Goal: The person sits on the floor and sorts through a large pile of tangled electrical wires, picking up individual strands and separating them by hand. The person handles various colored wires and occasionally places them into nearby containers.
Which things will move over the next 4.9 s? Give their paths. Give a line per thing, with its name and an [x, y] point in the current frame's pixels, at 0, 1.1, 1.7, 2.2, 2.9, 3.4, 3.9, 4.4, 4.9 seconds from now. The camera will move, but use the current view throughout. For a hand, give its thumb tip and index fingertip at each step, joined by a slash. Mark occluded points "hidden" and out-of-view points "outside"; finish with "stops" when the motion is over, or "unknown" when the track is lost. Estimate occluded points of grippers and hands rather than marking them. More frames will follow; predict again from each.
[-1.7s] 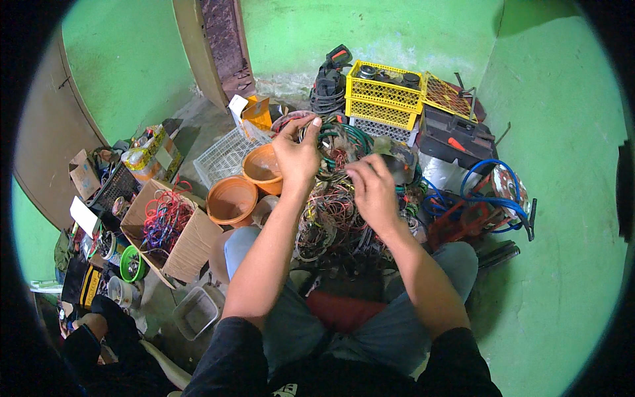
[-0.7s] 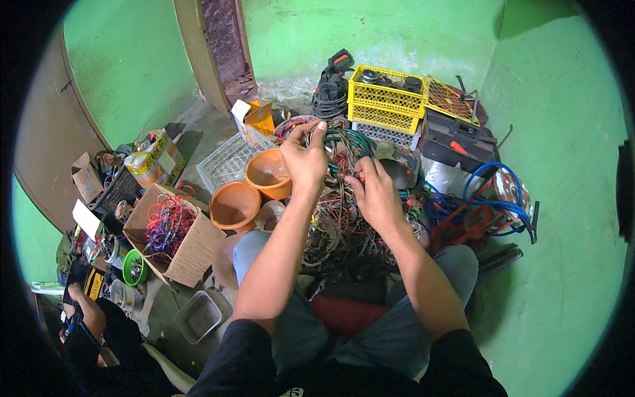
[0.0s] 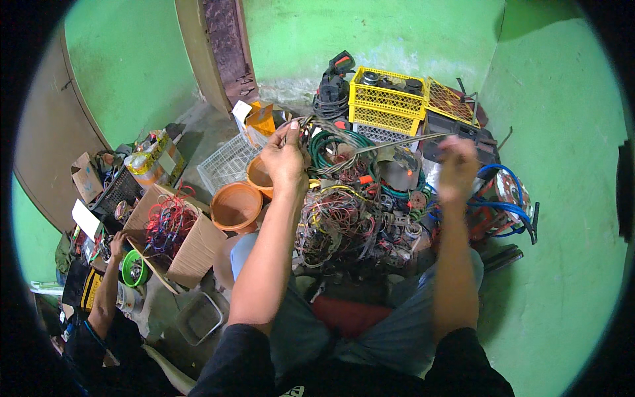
twisted grey-brown cable coil: [322, 139] [309, 139] [334, 152] [288, 137] [335, 147] [315, 143] [315, 142] [351, 167] [367, 173]
left hand: [295, 123]/[298, 126] [278, 122]/[282, 126] [315, 123]/[315, 125] [252, 117]/[254, 119] [303, 125]/[302, 128] [284, 125]/[285, 129] [287, 125]/[289, 129] [330, 139]/[327, 138] [351, 154]/[353, 156]
right hand: [447, 148]/[442, 152] [513, 155]/[504, 152] [354, 186]/[358, 181] [516, 166]/[515, 157] [354, 181]/[363, 179] [458, 139]/[459, 141] [435, 180]/[440, 181] [378, 178]/[380, 174] [411, 155]/[400, 155]

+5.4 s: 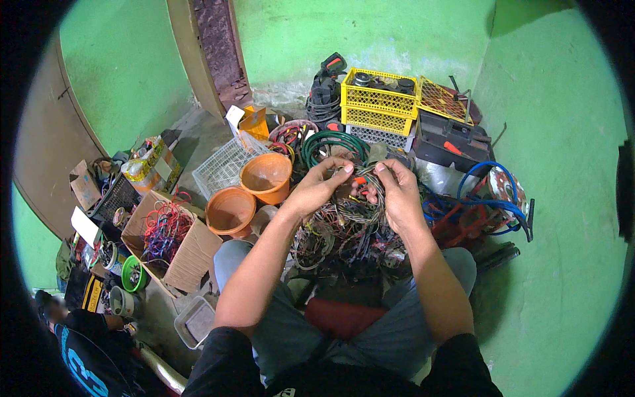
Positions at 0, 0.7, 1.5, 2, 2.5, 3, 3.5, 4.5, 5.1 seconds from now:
twisted grey-brown cable coil: [359, 191] [356, 198] [354, 186] [351, 182] [350, 177] [340, 165] [328, 157] [289, 137] [261, 138]
left hand: [352, 166]/[353, 167] [358, 176]/[360, 176] [351, 170]/[347, 162] [344, 168]/[342, 161] [338, 162]/[336, 155] [332, 155]/[328, 150] [311, 140]/[309, 135] [276, 116]/[273, 114] [242, 122]/[239, 126]
right hand: [378, 164]/[372, 169] [391, 164]/[391, 156] [378, 173]/[367, 174] [381, 170]/[368, 168] [375, 171]/[374, 165] [415, 170]/[412, 181] [364, 194]/[364, 182] [315, 194]/[318, 192] [424, 123]/[417, 125]

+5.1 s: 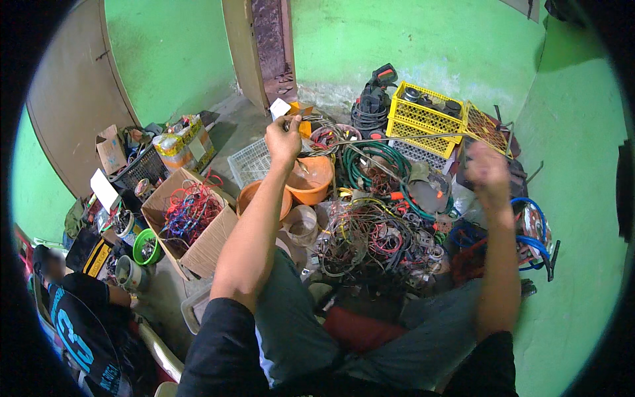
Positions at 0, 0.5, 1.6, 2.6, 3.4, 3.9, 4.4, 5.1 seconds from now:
twisted grey-brown cable coil: [319, 136] [358, 147] [331, 126] [317, 130] [376, 153] [347, 136] [380, 148] [350, 132]
left hand: [299, 115]/[294, 119] [350, 117]/[344, 118] [305, 106]/[302, 110] [288, 110]/[289, 115] [353, 126]/[351, 128] [319, 116]/[322, 123] [357, 123]/[360, 128] [323, 112]/[323, 118]
right hand: [481, 151]/[474, 152] [442, 172]/[445, 174] [540, 172]/[542, 174] [515, 155]/[512, 154] [383, 189]/[386, 177] [529, 154]/[529, 154] [394, 179]/[410, 164] [524, 159]/[522, 159]

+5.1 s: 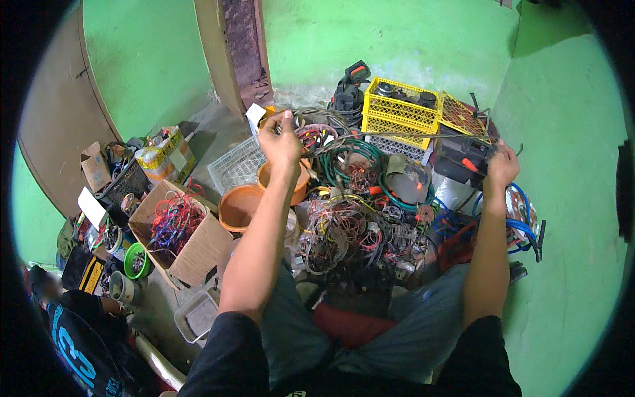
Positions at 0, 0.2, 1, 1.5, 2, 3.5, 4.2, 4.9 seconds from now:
twisted grey-brown cable coil: [317, 131] [320, 133] [314, 135] [326, 141] [345, 146] [370, 164] [372, 193] [371, 201]
left hand: [289, 114]/[290, 120] [293, 115]/[298, 121] [282, 115]/[287, 123] [296, 116]/[302, 124] [313, 117]/[320, 126] [343, 141]/[347, 152] [374, 176]/[383, 157] [380, 185]/[386, 175]
right hand: [499, 143]/[497, 143] [473, 145]/[477, 144] [466, 132]/[463, 131] [402, 158]/[410, 147] [353, 182]/[362, 182] [397, 174]/[394, 168] [395, 185]/[396, 180] [412, 180]/[412, 171]

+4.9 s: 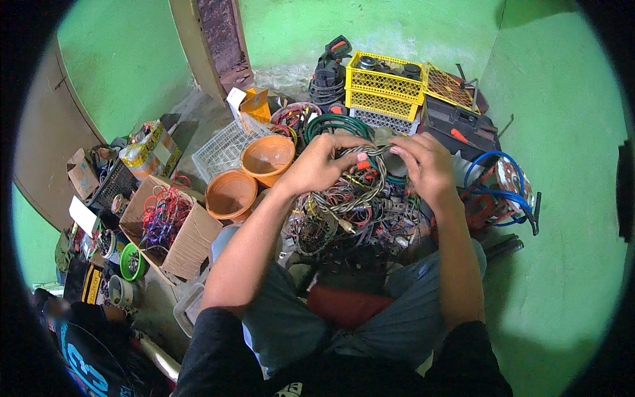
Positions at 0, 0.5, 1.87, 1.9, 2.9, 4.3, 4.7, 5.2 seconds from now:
twisted grey-brown cable coil: [355, 177] [354, 174] [367, 164] [366, 164] [355, 154] [340, 139] [344, 141] [313, 109]
left hand: [363, 159]/[369, 149] [360, 150]/[368, 139] [352, 148]/[363, 132] [352, 148]/[363, 132] [340, 135]/[345, 123] [321, 117]/[321, 103] [328, 118]/[328, 106] [289, 98]/[284, 91]
right hand: [397, 152]/[396, 143] [377, 151]/[367, 155] [386, 158]/[389, 145] [387, 158]/[390, 144] [397, 147]/[399, 148] [343, 185]/[350, 187] [372, 165]/[369, 164] [464, 139]/[451, 146]

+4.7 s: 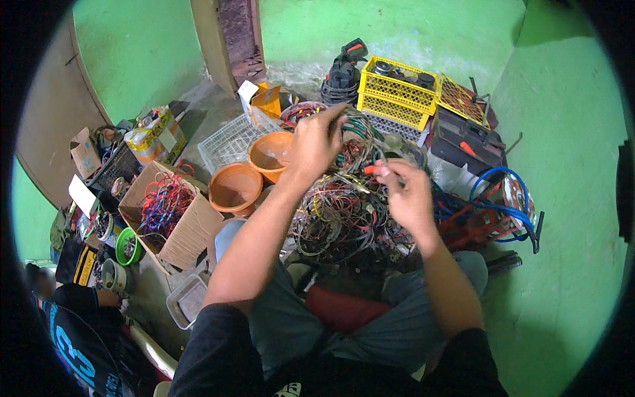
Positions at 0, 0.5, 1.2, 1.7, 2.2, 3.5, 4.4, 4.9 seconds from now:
twisted grey-brown cable coil: [357, 144] [330, 108] [356, 132] [356, 135] [343, 127] [351, 132] [293, 109] [346, 127]
left hand: [342, 119]/[343, 106] [305, 95]/[300, 88] [339, 112]/[334, 102] [343, 117]/[338, 107] [320, 105]/[318, 101] [336, 109]/[334, 100] [257, 87]/[251, 85] [325, 106]/[322, 97]
right hand: [383, 170]/[380, 169] [477, 152]/[463, 158] [340, 183]/[364, 170] [356, 177]/[361, 163] [486, 132]/[473, 128] [360, 171]/[372, 158] [533, 168]/[530, 164] [370, 167]/[376, 159]

